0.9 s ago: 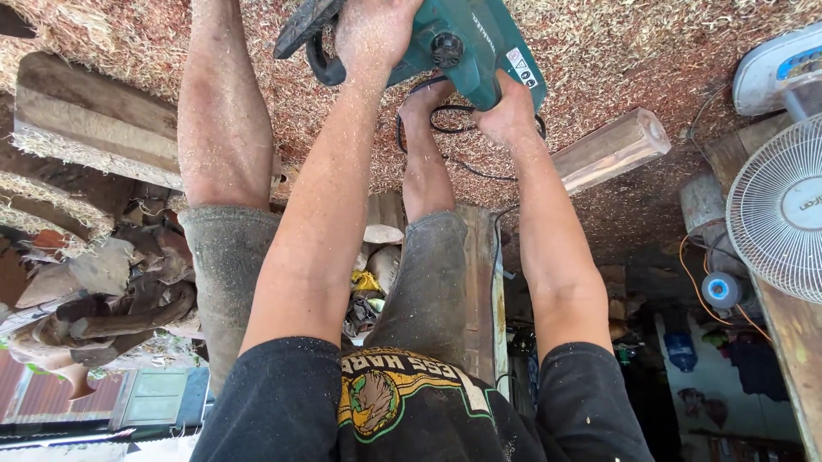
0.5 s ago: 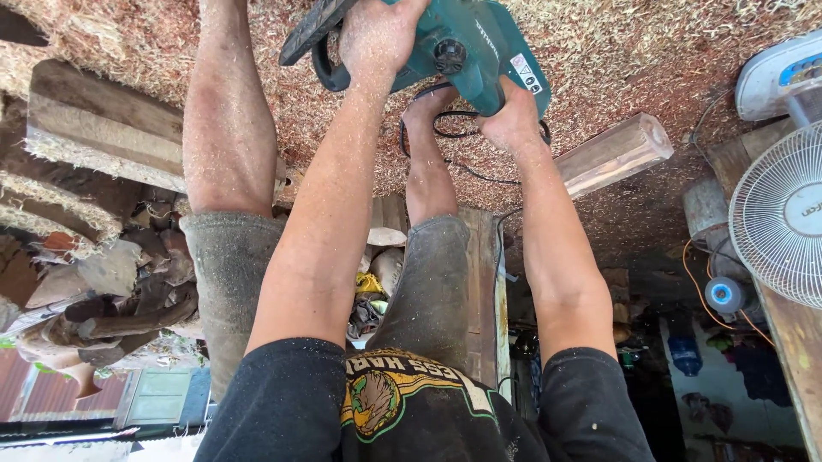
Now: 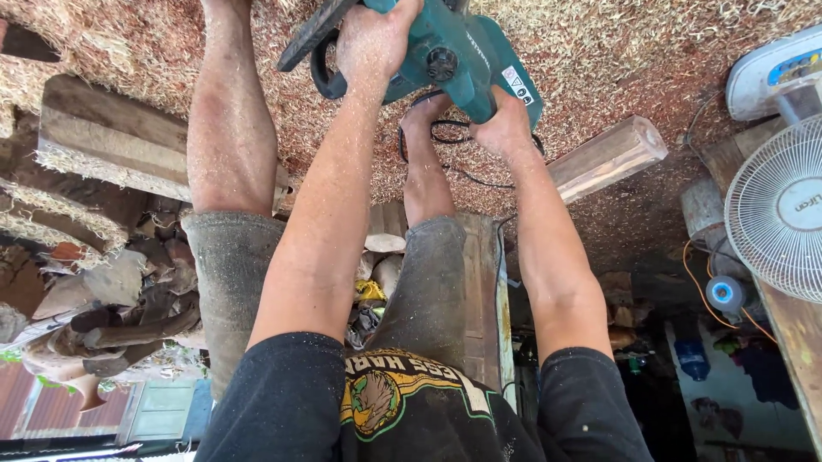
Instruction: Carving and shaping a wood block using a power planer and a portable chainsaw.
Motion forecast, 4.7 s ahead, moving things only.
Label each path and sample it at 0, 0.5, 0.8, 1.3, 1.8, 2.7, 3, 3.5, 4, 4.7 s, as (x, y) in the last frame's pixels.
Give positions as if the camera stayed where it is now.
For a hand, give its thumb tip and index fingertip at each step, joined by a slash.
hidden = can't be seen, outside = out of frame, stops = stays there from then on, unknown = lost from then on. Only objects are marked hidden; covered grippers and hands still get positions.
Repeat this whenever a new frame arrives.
teal electric chainsaw: (437, 51) (443, 52) (442, 58) (459, 49) outside outside outside outside (433, 20) (411, 88)
left hand: (420, 2)/(389, 21) outside/(400, 23) (430, 3)/(391, 31) (476, 28)/(438, 7) outside outside (435, 63)/(415, 38) (522, 9)/outside unknown
right hand: (476, 126)/(484, 101) (481, 120)/(487, 95) (482, 124)/(487, 97) (495, 114)/(509, 91) (539, 73)/(583, 41) (482, 212)/(497, 189) (426, 196)/(434, 170) (424, 212)/(436, 196) (445, 168)/(490, 153) (450, 164)/(472, 140)

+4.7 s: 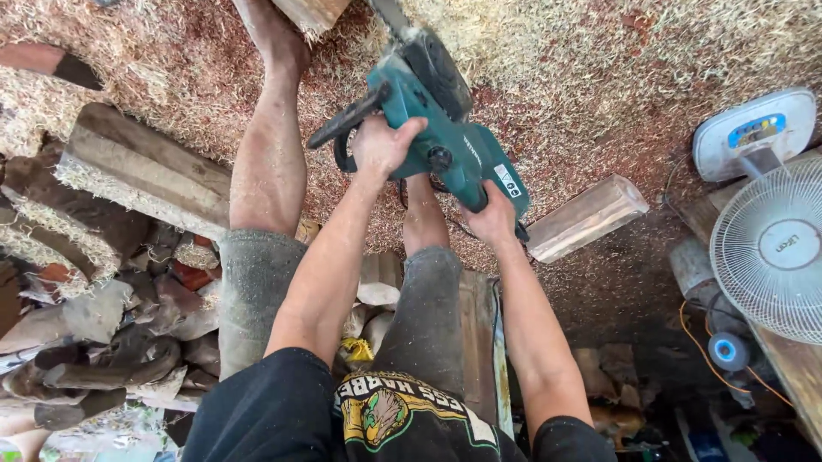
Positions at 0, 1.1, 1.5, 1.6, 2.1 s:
teal electric chainsaw: (430, 132) (425, 97) (424, 94) (424, 94) (429, 87)
left hand: (422, 124)/(394, 120) (406, 60)/(384, 68) (402, 58)/(388, 63) (403, 59)/(387, 66) (410, 50)/(389, 57)
right hand: (458, 203)/(478, 184) (458, 164)/(465, 149) (455, 169)/(465, 149) (455, 168)/(465, 148) (457, 154)/(466, 137)

